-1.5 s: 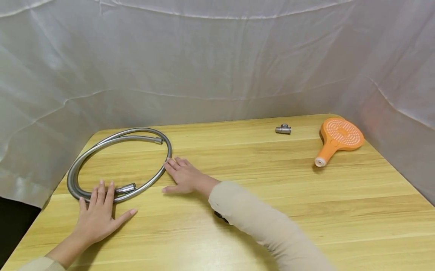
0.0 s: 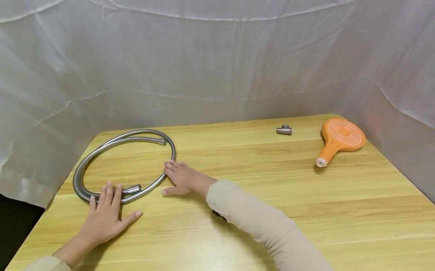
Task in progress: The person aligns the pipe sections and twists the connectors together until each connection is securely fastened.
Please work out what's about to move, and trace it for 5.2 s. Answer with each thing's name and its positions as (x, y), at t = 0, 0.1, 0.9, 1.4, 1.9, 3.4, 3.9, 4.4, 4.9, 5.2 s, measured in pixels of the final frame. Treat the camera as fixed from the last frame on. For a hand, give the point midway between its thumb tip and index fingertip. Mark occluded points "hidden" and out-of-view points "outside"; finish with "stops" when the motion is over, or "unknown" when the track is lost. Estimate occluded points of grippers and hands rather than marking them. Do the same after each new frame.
coiled silver shower hose: (124, 166) (126, 166) (127, 167) (130, 167) (133, 167) (145, 167) (148, 167) (152, 167) (154, 167) (156, 167)

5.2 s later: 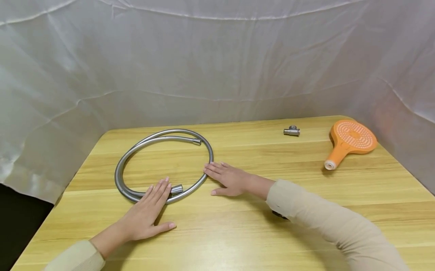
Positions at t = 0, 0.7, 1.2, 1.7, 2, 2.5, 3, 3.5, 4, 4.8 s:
coiled silver shower hose: (164, 166) (171, 167) (175, 168) (175, 168) (176, 169) (176, 169) (179, 169) (182, 170) hidden hidden

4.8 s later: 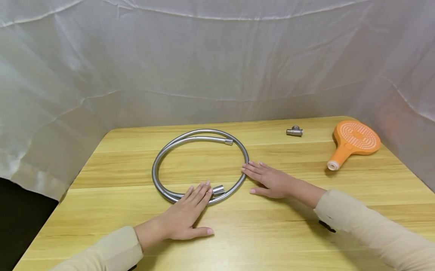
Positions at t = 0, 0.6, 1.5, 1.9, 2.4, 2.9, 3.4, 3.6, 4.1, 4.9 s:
coiled silver shower hose: hidden (204, 168) hidden hidden (217, 170) (220, 170) (223, 172) (225, 171) stops

